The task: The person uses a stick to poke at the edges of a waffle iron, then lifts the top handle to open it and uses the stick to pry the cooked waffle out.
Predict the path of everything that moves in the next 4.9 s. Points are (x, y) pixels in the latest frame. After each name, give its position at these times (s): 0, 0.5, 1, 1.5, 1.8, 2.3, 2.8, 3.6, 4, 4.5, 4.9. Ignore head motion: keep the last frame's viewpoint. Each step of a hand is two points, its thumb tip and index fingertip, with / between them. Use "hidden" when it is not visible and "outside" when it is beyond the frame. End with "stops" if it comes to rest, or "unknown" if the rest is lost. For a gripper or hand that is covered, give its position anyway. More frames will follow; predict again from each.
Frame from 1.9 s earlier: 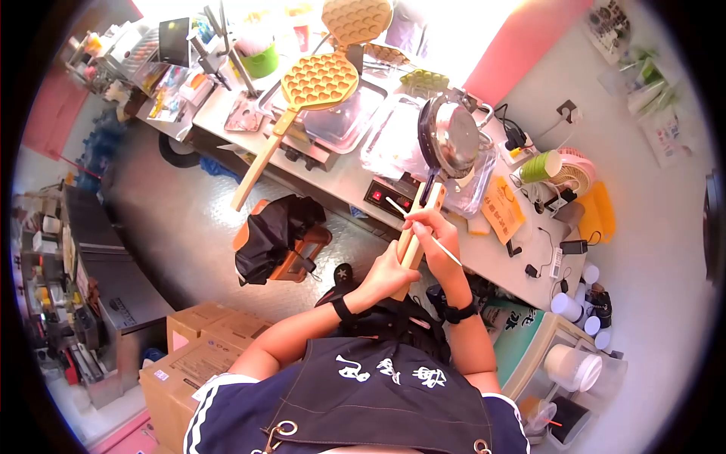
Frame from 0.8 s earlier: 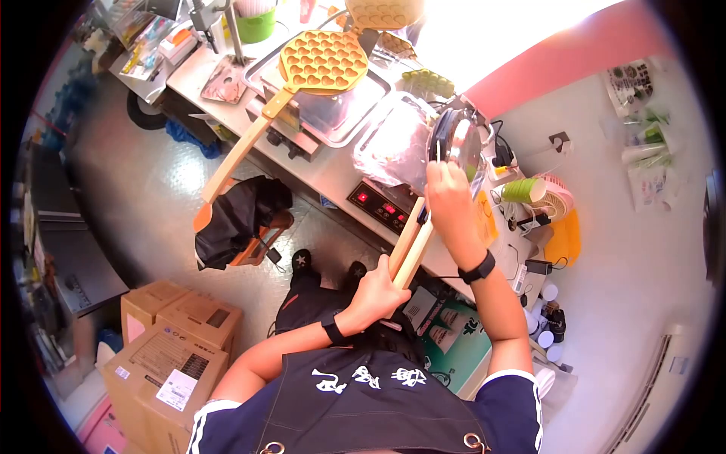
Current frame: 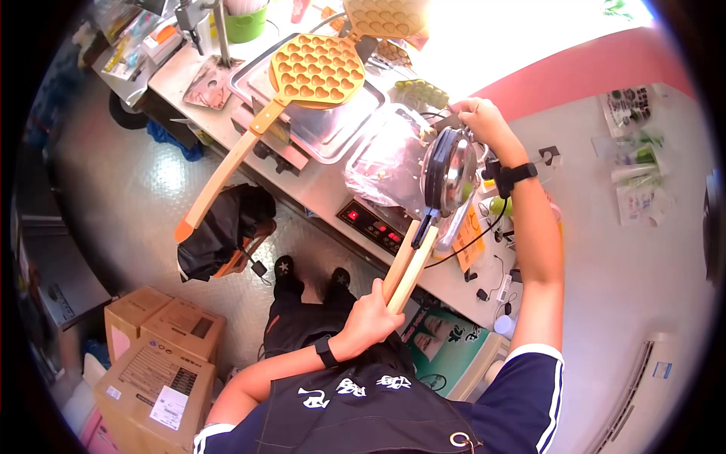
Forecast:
round steel waffle iron with wooden handles: (446, 175) (442, 189) (442, 172) (435, 170) (431, 167) (438, 170) (438, 171) stops
thin wooden stick: (432, 175) (432, 147) (521, 222) (500, 305) (502, 320) (492, 306) (478, 303) (476, 305) (480, 308) stops
left hand: (400, 311)/(382, 293) (401, 311)/(381, 289) (392, 311)/(378, 280) (382, 304)/(374, 285) (374, 297)/(364, 282) (375, 297)/(379, 276) (384, 292)/(377, 287) (557, 433)/(564, 418) (587, 389)/(590, 390) (611, 401)/(607, 431) (619, 398)/(616, 423)
right hand: (463, 113)/(459, 113) (429, 162)/(436, 162) (499, 208)/(505, 210) (497, 296)/(494, 294) (499, 314)/(500, 308) (489, 299)/(486, 297) (474, 296)/(470, 295) (471, 298)/(467, 296) (475, 301)/(471, 300) stops

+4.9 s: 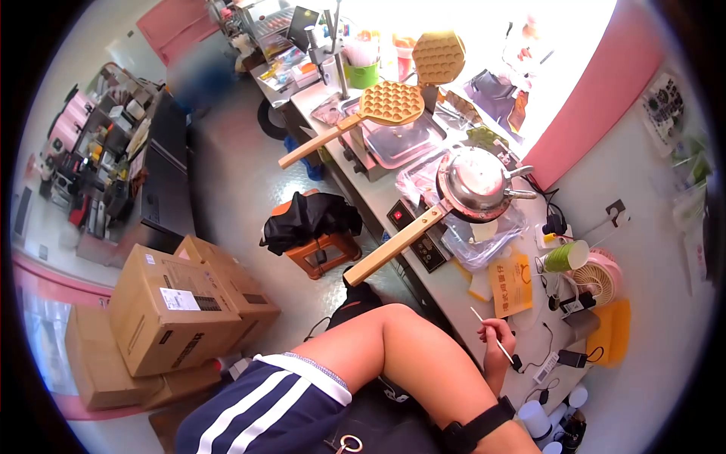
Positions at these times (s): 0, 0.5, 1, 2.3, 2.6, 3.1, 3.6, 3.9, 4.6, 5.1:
thin wooden stick: (492, 335) (498, 337) hidden (262, 296) (280, 283) (275, 268) (235, 331) (371, 182) (532, 323) (513, 322)
right hand: (488, 323)/(483, 321) (495, 324)/(490, 320) (459, 288)/(464, 295) (297, 332)/(304, 317) (309, 336)/(321, 317) (316, 301)/(320, 294) (273, 356)/(268, 343) (382, 230)/(381, 235) (520, 320)/(511, 330) (519, 313)/(502, 323)

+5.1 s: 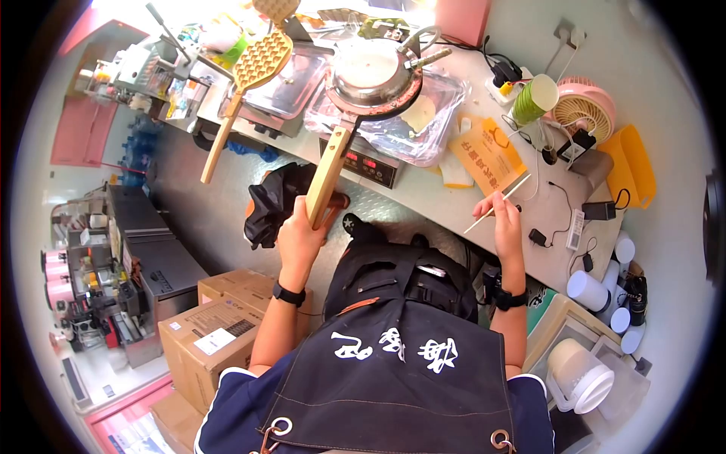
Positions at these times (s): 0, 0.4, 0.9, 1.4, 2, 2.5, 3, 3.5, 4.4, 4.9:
thin wooden stick: (497, 203) (492, 203) (487, 209) (486, 212) (483, 214) (484, 219) (472, 213) (451, 208) (393, 156) (405, 165)
left hand: (318, 221)/(309, 198) (318, 221)/(308, 199) (318, 221)/(307, 199) (318, 220)/(307, 200) (315, 225)/(312, 196) (297, 221)/(319, 209) (315, 210)/(305, 188) (308, 199)/(297, 189) (309, 197)/(299, 190) (319, 207)/(304, 180)
right hand: (498, 190)/(485, 209) (484, 190)/(477, 198) (477, 197)/(471, 204) (475, 201)/(469, 208) (471, 203)/(466, 212) (472, 209)/(468, 216) (455, 210)/(452, 209) (440, 210)/(435, 211) (412, 162)/(413, 164) (425, 179)/(425, 177)

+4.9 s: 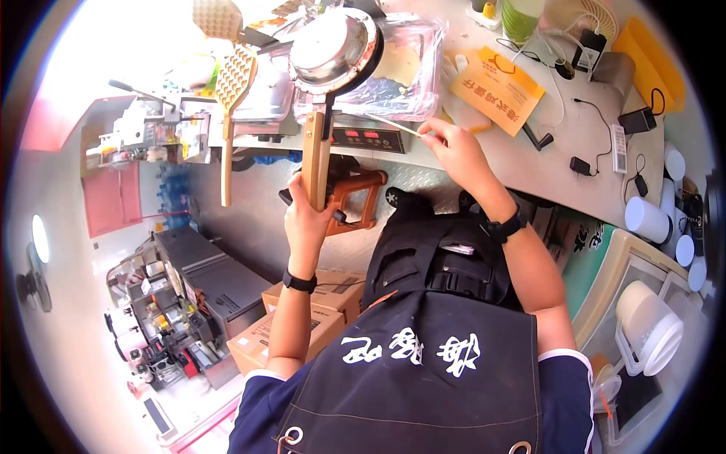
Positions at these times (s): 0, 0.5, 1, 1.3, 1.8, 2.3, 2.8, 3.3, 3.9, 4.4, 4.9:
round steel waffle iron with wooden handles: (335, 57) (334, 57) (332, 57) (335, 57) (335, 54) (332, 55) (333, 55) (325, 64) stops
thin wooden stick: (397, 126) (403, 130) (394, 129) (400, 124) (363, 66) (368, 57) (385, 64) (385, 86) (378, 75) (373, 70) (372, 63)
left hand: (328, 196)/(303, 175) (320, 202)/(302, 171) (320, 206)/(305, 173) (322, 201)/(303, 174) (320, 201)/(306, 175) (322, 200)/(307, 174) (320, 187)/(305, 186) (308, 193)/(301, 197) (304, 196)/(300, 201) (303, 193)/(302, 198) (303, 192)/(303, 195)
right hand: (424, 134)/(424, 132) (428, 141)/(427, 136) (422, 141)/(419, 137) (428, 137)/(425, 133) (395, 70)/(401, 69) (394, 65)/(395, 62) (410, 76)/(415, 77) (412, 101)/(417, 100) (409, 100)/(407, 90) (400, 98)/(400, 89) (400, 95)/(401, 88)

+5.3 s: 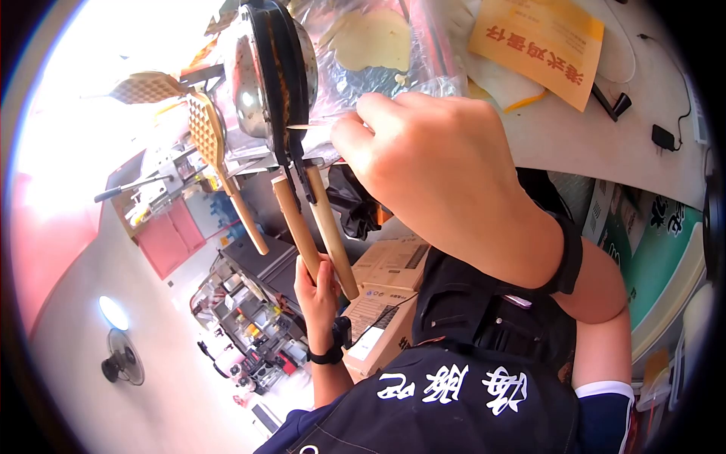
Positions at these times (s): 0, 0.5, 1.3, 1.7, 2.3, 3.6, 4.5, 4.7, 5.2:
round steel waffle iron with wooden handles: (275, 86) (268, 86) (270, 87) (270, 86) (261, 81) (267, 91) (272, 90) stops
thin wooden stick: (311, 127) (311, 126) (312, 125) (321, 131) hidden hidden (321, 111) (323, 109) (339, 77)
left hand: (323, 256)/(325, 257) (327, 257)/(328, 259) (325, 260)/(326, 260) (327, 257)/(328, 258) (323, 260)/(323, 262) (323, 270)/(321, 266) (325, 283)/(324, 268) (318, 292)/(319, 275) (339, 277)/(340, 260)
right hand: (381, 150)/(375, 140) (353, 168)/(352, 159) (379, 135)/(368, 124) (363, 130)/(357, 118) (321, 145)/(310, 141) (350, 142)/(349, 140) (374, 124)/(389, 121) (379, 121)/(392, 119) (400, 65)/(407, 69)

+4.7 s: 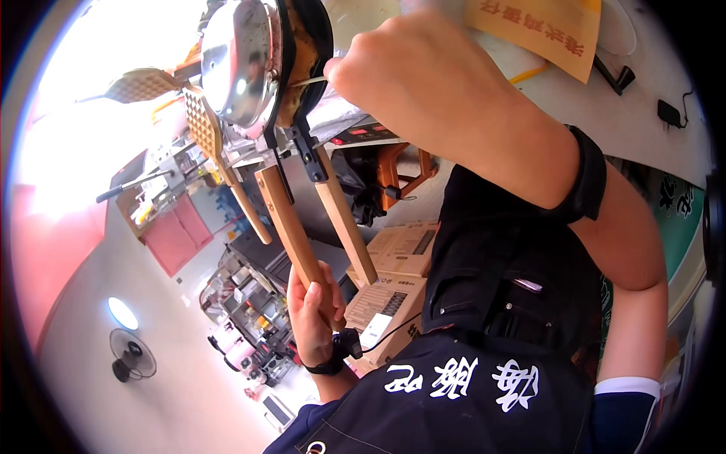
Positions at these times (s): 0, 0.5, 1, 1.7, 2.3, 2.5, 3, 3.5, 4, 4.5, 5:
round steel waffle iron with wooden handles: (263, 72) (265, 67) (265, 61) (262, 65) (252, 74) (252, 71) (255, 66) (222, 76) (225, 75) (231, 74) (236, 67)
thin wooden stick: (310, 81) (325, 46) (324, 33) (326, 41) (316, 41) (293, 33) (330, 49) (338, 115) (301, 109) (303, 112) (297, 107)
left hand: (318, 278)/(320, 261) (340, 261)/(341, 244) (338, 262)/(343, 248) (291, 287)/(285, 248) (232, 317)/(226, 321) (248, 321)/(244, 320) (261, 301)/(272, 315) (264, 308)/(277, 302) (267, 309)/(295, 313) (280, 313)/(301, 313) (296, 310)/(312, 306)
right hand: (371, 89)/(384, 86) (388, 29)/(396, 34) (383, 1)/(396, 4) (379, 17)/(397, 20) (388, 24)/(405, 22) (375, 15)/(385, 13) (400, 65)/(396, 57) (380, 144)/(388, 138) (333, 143)/(341, 138) (339, 140)/(352, 139) (322, 143)/(331, 137)

